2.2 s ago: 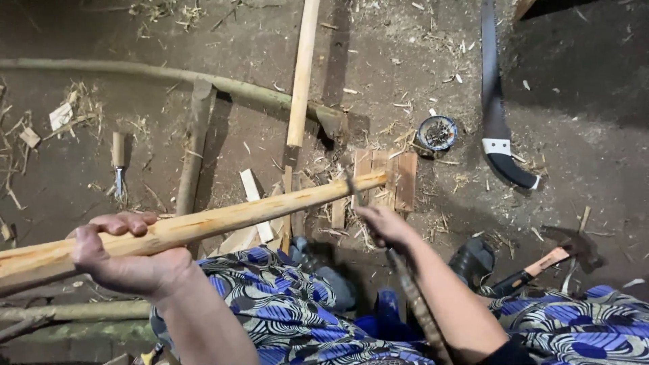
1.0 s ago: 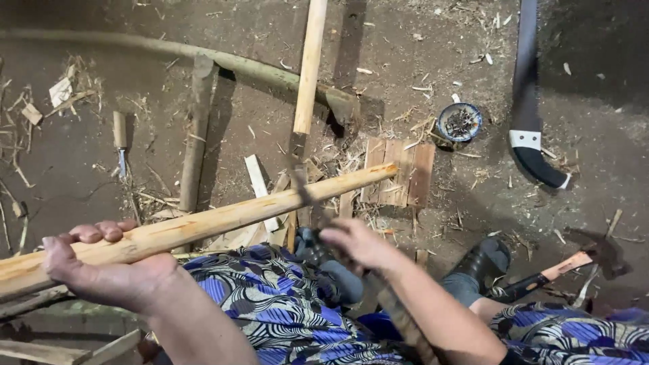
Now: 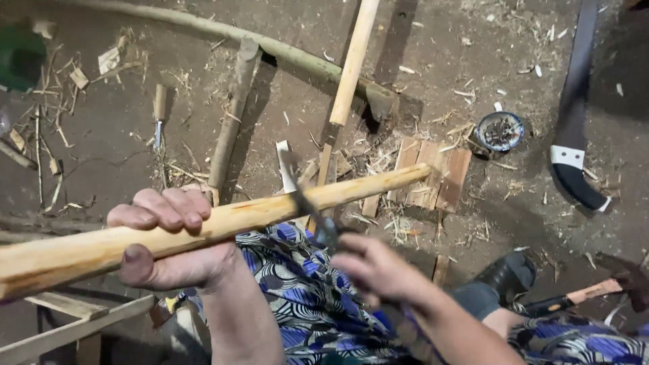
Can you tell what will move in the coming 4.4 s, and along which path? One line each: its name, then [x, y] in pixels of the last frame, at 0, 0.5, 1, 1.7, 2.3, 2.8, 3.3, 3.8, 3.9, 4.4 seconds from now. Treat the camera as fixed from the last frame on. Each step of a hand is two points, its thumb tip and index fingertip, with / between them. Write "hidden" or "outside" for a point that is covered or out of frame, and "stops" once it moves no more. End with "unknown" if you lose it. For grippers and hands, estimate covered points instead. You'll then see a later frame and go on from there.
peeled wooden stick: [223, 222] [231, 218] [247, 207] [244, 217] [260, 219] [251, 232] [261, 237] [267, 227] [265, 217] [246, 214]
hooked knife with long wooden handle: [360, 276] [360, 261] [385, 267] [421, 268] [371, 278] [418, 275] [421, 277] [420, 275] [376, 276] [370, 268]
left hand: [126, 252]/[146, 223] [107, 291]/[141, 215] [146, 214]/[163, 202] [155, 239]/[171, 218] [193, 257]/[192, 233] [182, 259]/[181, 237] [189, 295]/[199, 269] [185, 288]/[197, 258] [181, 273]/[193, 243] [159, 237]/[168, 216]
right hand: [335, 261]/[340, 266] [340, 257]/[345, 260] [355, 236]/[354, 241] [387, 213]/[392, 226] [344, 261]/[348, 266] [380, 221]/[380, 229] [383, 222]/[380, 234] [383, 222]/[377, 230] [355, 242]/[351, 246] [349, 248]/[355, 257]

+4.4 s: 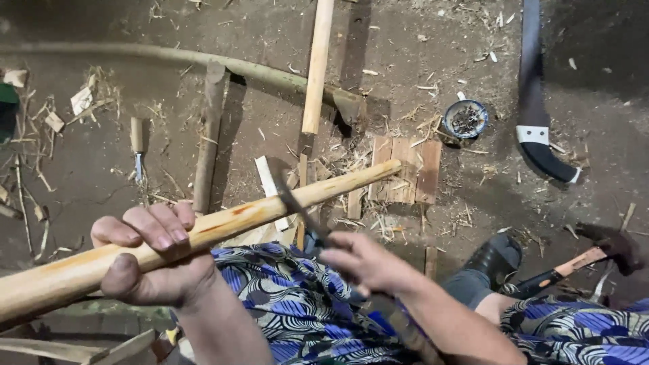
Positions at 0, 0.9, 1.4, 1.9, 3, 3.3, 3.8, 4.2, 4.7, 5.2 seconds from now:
peeled wooden stick: [208, 229] [207, 224] [208, 226] [210, 225] [219, 210] [206, 194] [204, 223] [203, 221] [189, 219] [205, 214]
hooked knife with long wooden handle: [350, 269] [327, 264] [384, 266] [400, 261] [382, 261] [402, 253] [383, 265] [384, 257] [428, 245] [429, 248]
left hand: [121, 260]/[129, 239] [123, 250]/[132, 233] [123, 245]/[130, 231] [127, 248]/[133, 233] [175, 212]/[173, 196] [245, 179]/[248, 184] [115, 246]/[134, 226] [110, 257]/[131, 231] [112, 221]/[136, 211] [106, 219]/[133, 216]
right hand: [327, 253]/[334, 261] [314, 266]/[316, 267] [334, 237]/[336, 245] [357, 216]/[358, 226] [343, 214]/[341, 221] [364, 202]/[369, 214] [345, 213]/[339, 212] [348, 215]/[351, 224] [393, 190]/[396, 204] [389, 195]/[392, 206]

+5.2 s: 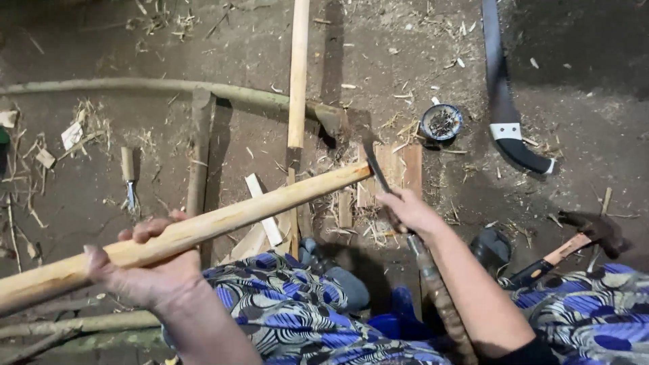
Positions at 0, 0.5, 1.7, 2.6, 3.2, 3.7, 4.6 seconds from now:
peeled wooden stick: [191, 232] [179, 236] [152, 228] [349, 220] [400, 203] [177, 238] [195, 240]
hooked knife with long wooden handle: [417, 247] [412, 247] [401, 251] [395, 261] [408, 250] [428, 251] [398, 274]
left hand: [92, 245]/[119, 240] [91, 245]/[116, 243] [86, 237]/[117, 225] [350, 233]/[333, 196] [303, 212]/[325, 214] [89, 255]/[105, 250] [137, 245]/[134, 230]
right hand: [373, 199]/[377, 210] [377, 199]/[385, 212] [360, 207]/[365, 179] [371, 209]/[356, 205] [403, 230]/[368, 196] [390, 212]/[391, 204] [351, 240]/[346, 239]

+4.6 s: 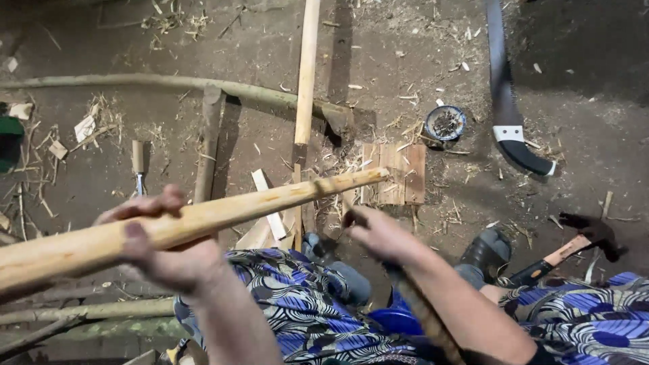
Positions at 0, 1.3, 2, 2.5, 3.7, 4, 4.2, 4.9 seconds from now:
peeled wooden stick: [198, 220] [197, 227] [200, 236] [189, 238] [191, 237] [196, 239] [197, 234] [192, 230]
hooked knife with long wooden handle: [392, 270] [384, 264] [380, 271] [363, 272] [380, 269] [359, 274] [385, 268] [376, 269]
left hand: [142, 219]/[140, 207] [95, 256]/[119, 231] [86, 338]/[119, 250] [90, 326]/[121, 242] [88, 288]/[103, 236] [92, 293]/[114, 245] [96, 290]/[125, 233] [102, 245]/[130, 235]
right hand: [348, 235]/[343, 234] [349, 230]/[347, 232] [342, 236]/[337, 232] [335, 244]/[328, 237] [344, 232]/[335, 226] [336, 248]/[330, 224] [346, 236]/[341, 234] [340, 239]/[331, 231]

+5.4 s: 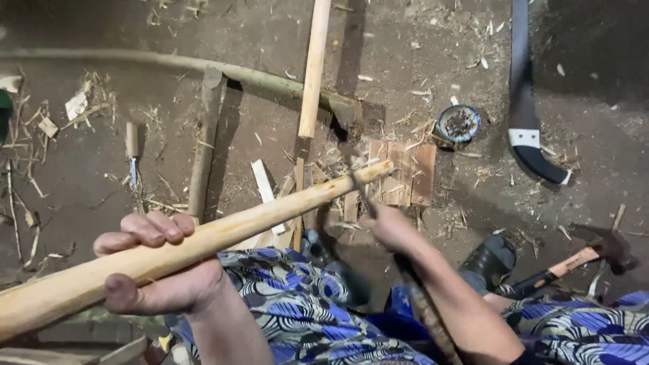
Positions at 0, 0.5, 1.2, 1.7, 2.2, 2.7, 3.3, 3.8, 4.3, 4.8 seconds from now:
hooked knife with long wooden handle: [401, 261] [394, 266] [384, 273] [355, 270] [362, 273] [368, 266] [371, 265] [369, 265] [387, 270] [357, 267]
left hand: [104, 286]/[126, 240] [86, 310]/[127, 237] [101, 330]/[136, 240] [97, 319]/[142, 234] [104, 322]/[151, 235] [91, 325]/[141, 237] [98, 329]/[146, 239] [94, 317]/[137, 235] [92, 309]/[134, 236] [99, 278]/[126, 232]
right hand: [360, 225]/[359, 224] [355, 225]/[351, 226] [347, 239]/[341, 223] [336, 254]/[333, 255] [338, 255]/[330, 251] [345, 244]/[338, 232] [347, 241]/[340, 236] [341, 244]/[336, 245] [355, 237]/[352, 227] [336, 246]/[334, 240]

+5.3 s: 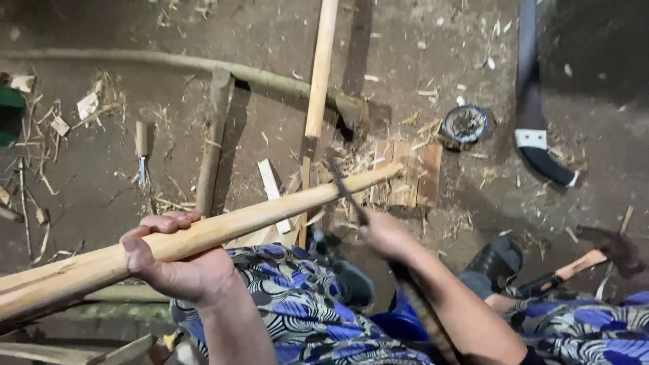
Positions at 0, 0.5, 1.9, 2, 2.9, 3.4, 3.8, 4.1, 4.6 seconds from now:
peeled wooden stick: [205, 234] [203, 229] [210, 228] [209, 234] [217, 217] [216, 220] [209, 221] [208, 218] [201, 209]
hooked knife with long wooden handle: [396, 267] [407, 255] [407, 260] [403, 260] [399, 259] [391, 262] [411, 257] [384, 259] [394, 259]
left hand: [133, 244]/[151, 232] [130, 238]/[141, 230] [142, 237]/[164, 230] [154, 232]/[151, 228] [172, 215]/[141, 212] [172, 213]/[160, 223] [145, 235]/[159, 204] [139, 240]/[149, 208] [163, 216]/[136, 201]
right hand: [362, 231]/[360, 232] [373, 220]/[369, 207] [371, 214]/[367, 217] [364, 216]/[363, 216] [365, 220]/[360, 218] [349, 223]/[351, 225] [373, 209]/[373, 203] [345, 224]/[341, 220] [356, 217]/[353, 212]

